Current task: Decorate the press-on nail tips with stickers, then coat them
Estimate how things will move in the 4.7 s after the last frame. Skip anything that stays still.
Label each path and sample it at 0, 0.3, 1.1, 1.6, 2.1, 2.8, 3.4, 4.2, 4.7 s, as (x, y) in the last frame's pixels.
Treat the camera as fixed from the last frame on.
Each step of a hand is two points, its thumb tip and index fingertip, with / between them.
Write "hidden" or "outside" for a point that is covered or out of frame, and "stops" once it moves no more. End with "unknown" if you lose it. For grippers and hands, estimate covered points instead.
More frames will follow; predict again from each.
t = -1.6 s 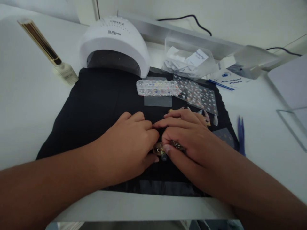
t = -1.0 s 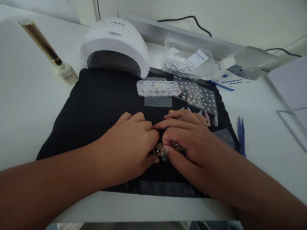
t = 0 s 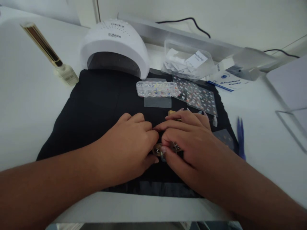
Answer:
left hand: (154, 151)/(149, 149) (154, 150)/(150, 149) (154, 149)/(148, 152) (155, 166)/(148, 155) (161, 154)/(168, 165) (157, 154)/(169, 165) (154, 153)/(168, 165) (159, 155)/(172, 165) (156, 154)/(169, 166)
right hand: (164, 140)/(160, 152) (162, 139)/(160, 151) (159, 142)/(165, 153) (206, 147)/(210, 156) (199, 213)/(179, 197) (185, 199)/(167, 173) (183, 198)/(169, 173) (184, 201)/(168, 176) outside

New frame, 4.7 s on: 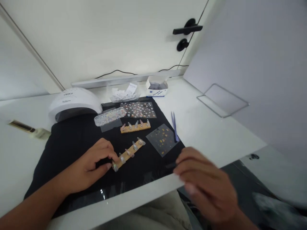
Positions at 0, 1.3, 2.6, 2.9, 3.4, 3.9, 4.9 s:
blue tweezers: (175, 127) (183, 124) hidden (235, 105) (216, 137) (286, 147) (151, 111)
clear sheet of gold nail stickers: (163, 139) (163, 139) (172, 142) (171, 140) (171, 139) (190, 157) (117, 122)
left hand: (109, 158)/(117, 162) (173, 195)/(178, 199) (179, 154)/(171, 129) (176, 150)/(172, 130) (175, 148)/(172, 127) (180, 159)/(159, 114) (104, 133)/(97, 121)
right hand: (182, 175)/(178, 183) (184, 116)/(181, 122) unknown

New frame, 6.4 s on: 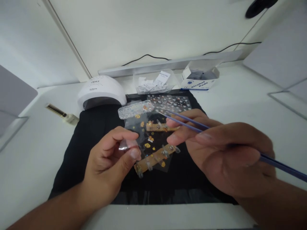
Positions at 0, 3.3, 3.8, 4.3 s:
blue tweezers: (233, 144) (207, 116) (205, 122) (202, 130)
clear sheet of gold nail stickers: (150, 141) (110, 123) (112, 124) (128, 133)
left hand: (138, 148)/(139, 137) (110, 120)/(98, 110) (117, 121)/(106, 107) (125, 128)/(113, 112)

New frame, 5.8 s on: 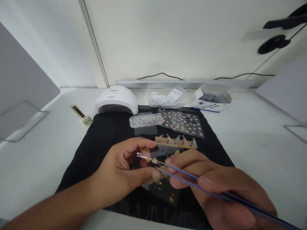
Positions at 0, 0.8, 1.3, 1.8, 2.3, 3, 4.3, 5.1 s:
blue tweezers: (225, 194) (200, 183) (201, 187) (199, 185) (199, 181) (198, 187) (204, 195) (205, 195)
clear sheet of gold nail stickers: (161, 174) (156, 170) (158, 173) (156, 179) (156, 169) (155, 168) (158, 171) (158, 173)
left hand: (161, 175)/(159, 147) (154, 173)/(158, 176) (155, 176)/(160, 179) (159, 181)/(162, 174) (157, 180)/(159, 164) (154, 174)/(159, 175) (156, 177)/(158, 179) (155, 178)/(158, 182)
right hand: outside/(201, 188) (231, 194)/(193, 185) (224, 200)/(194, 195) (226, 195)/(192, 191) (223, 182)/(196, 188) (215, 211)/(196, 199) (220, 209)/(199, 204) (233, 220)/(201, 209)

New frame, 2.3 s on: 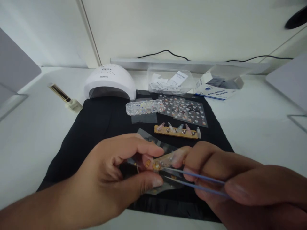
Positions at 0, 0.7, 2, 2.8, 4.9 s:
blue tweezers: (235, 192) (228, 197) (231, 204) (234, 205) hidden
clear sheet of gold nail stickers: (161, 165) (160, 163) (163, 167) (164, 169) (165, 179)
left hand: (161, 177)/(166, 160) (157, 170)/(165, 172) (160, 175)/(164, 178) (159, 175)/(163, 182) (156, 182)/(166, 191)

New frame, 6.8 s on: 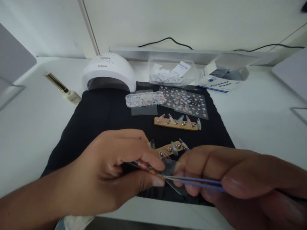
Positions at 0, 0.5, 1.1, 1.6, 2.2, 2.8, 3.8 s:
clear sheet of gold nail stickers: (167, 171) (165, 165) (167, 162) (169, 167) (169, 171) (171, 183) (170, 184)
left hand: (162, 176)/(164, 178) (167, 173)/(167, 171) (166, 179)/(172, 171) (164, 181)/(173, 185) (167, 187)/(172, 191) (178, 203)/(171, 201) (170, 203)/(171, 202)

